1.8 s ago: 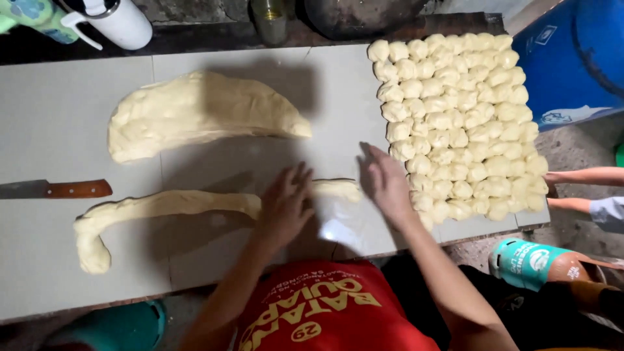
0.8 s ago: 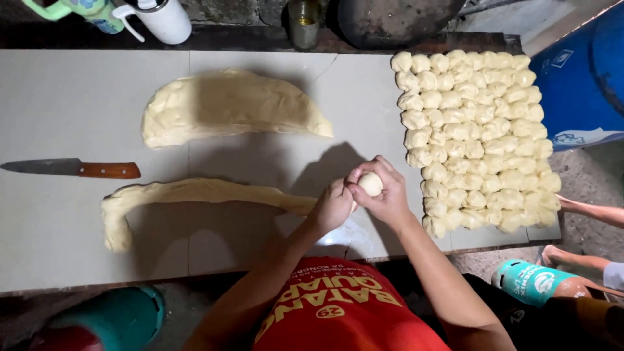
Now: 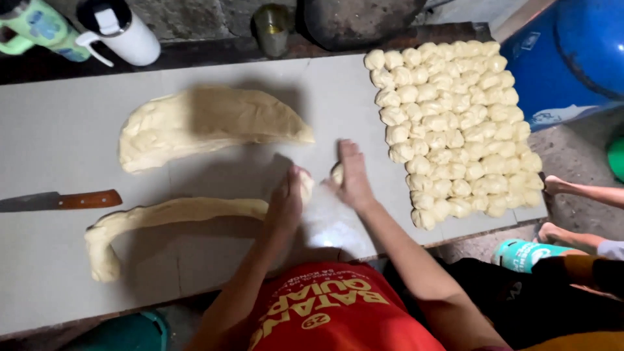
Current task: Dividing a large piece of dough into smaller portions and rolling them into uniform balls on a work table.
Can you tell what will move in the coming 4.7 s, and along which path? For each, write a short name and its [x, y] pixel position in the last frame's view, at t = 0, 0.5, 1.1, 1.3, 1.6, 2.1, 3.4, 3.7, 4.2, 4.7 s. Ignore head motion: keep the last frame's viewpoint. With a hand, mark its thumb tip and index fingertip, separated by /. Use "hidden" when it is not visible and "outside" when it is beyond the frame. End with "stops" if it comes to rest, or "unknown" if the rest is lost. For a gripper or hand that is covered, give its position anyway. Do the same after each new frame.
long dough rope: [195, 208] [203, 207] [196, 206] [193, 205] [189, 208] [199, 204] [155, 219] [191, 213] [185, 209] [141, 228]
small dough ball: [338, 175] [398, 169] stops
small dough ball: hidden hidden [342, 176] [346, 175] [348, 162] [405, 189] stops
small dough ball: hidden hidden hidden hidden hidden hidden [319, 170] [349, 185] [403, 212] [403, 212]
left hand: [301, 170]/[308, 172] [324, 192]/[326, 167] [336, 180]/[336, 175] [328, 184]/[321, 159] [323, 192]/[325, 197] [308, 202]/[303, 162] [275, 205]/[277, 194] [328, 198]/[333, 164] [278, 200]/[268, 180] [250, 178]/[271, 195]
right hand: [322, 189]/[334, 153] [383, 177]/[400, 167] [317, 193]/[329, 162] [322, 176]/[329, 171] [337, 170]/[348, 147] [382, 196]/[405, 187] [295, 189]/[305, 146] [345, 219]/[346, 208] [316, 207]/[326, 177] [246, 231]/[242, 177]

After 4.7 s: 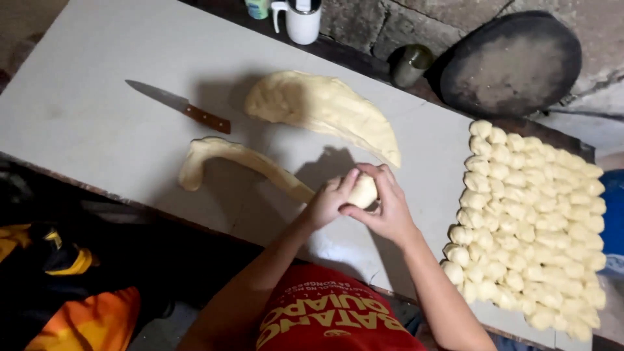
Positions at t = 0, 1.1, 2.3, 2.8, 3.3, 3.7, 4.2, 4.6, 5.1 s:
long dough rope: [255, 161] [255, 177] [246, 179] [242, 177] [252, 173] [248, 173] [246, 186] [245, 183] [232, 176]
small dough ball: [362, 191] [443, 202] [395, 181] stops
small dough ball: hidden hidden [350, 203] [353, 203] [352, 180] [360, 180] [383, 202] [403, 222] [387, 199]
left hand: [355, 168]/[358, 191] [353, 195]/[354, 183] [345, 219]/[346, 184] [338, 190]/[347, 218] [352, 172]/[351, 180] [341, 187]/[335, 171] [345, 180]/[350, 172] [329, 196]/[335, 185] [294, 216]/[277, 169]
right hand: [343, 207]/[361, 162] [426, 206]/[445, 207] [324, 221]/[339, 183] [338, 217]/[354, 181] [325, 198]/[347, 155] [344, 171]/[353, 168] [327, 226]/[318, 210] [384, 223]/[395, 217] [304, 214]/[321, 171]

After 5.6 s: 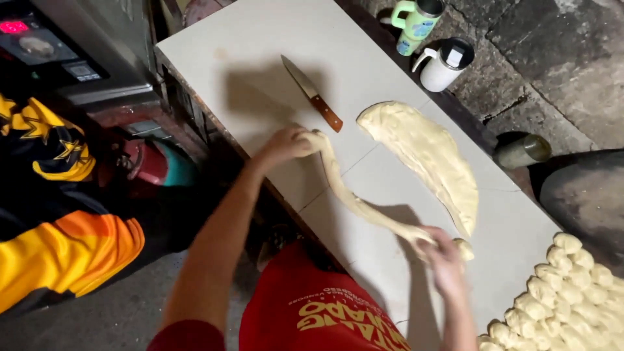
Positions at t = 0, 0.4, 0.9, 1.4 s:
long dough rope: [351, 201] [352, 187] [356, 174] [346, 183]
left hand: [317, 144]/[317, 131] [276, 133]/[282, 112] [303, 148]/[306, 119] [319, 141]/[320, 114]
right hand: [417, 241]/[418, 229] [380, 240]/[401, 231] [321, 139]/[353, 122] [381, 251]/[398, 232]

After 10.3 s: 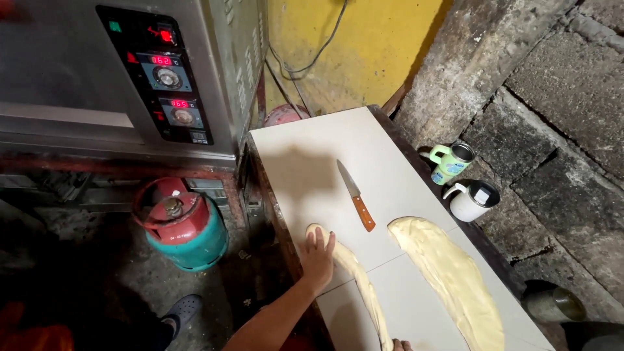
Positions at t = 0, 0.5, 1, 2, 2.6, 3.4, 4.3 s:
long dough rope: [363, 281] [362, 281] [366, 283] [386, 275] [372, 286] [385, 284] [393, 294]
left hand: [335, 268]/[333, 234] [335, 267]/[333, 233] [339, 264]/[336, 233] [356, 232]/[359, 205] [403, 263]/[416, 231] outside [406, 348]/[418, 343]

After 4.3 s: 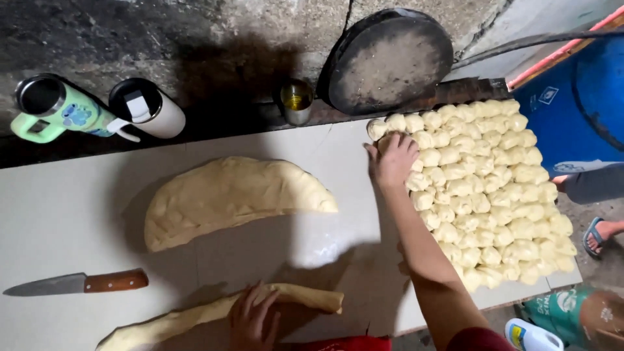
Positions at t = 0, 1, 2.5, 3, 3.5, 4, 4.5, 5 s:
long dough rope: [219, 309] [214, 329] [206, 320] outside outside [180, 329] [211, 305] [185, 320]
small dough ball: hidden hidden [349, 263] [349, 263] [349, 263] [349, 263] [348, 269] [382, 191]
small dough ball: hidden hidden hidden [274, 321] [280, 286] [386, 186] [387, 162] [387, 162]
left hand: [276, 313]/[277, 291] [317, 316]/[308, 317] [279, 299]/[274, 289] [270, 330]/[266, 334] [228, 335]/[244, 319] [222, 316]/[224, 293] [215, 311]/[197, 290] [115, 349]/[115, 338]
right hand: [364, 144]/[393, 140] [342, 316]/[339, 290] [284, 305]/[289, 272] [236, 349]/[253, 316] [258, 304]/[279, 262] [381, 190]/[391, 187] [339, 272]/[340, 263] [300, 241]/[306, 219]

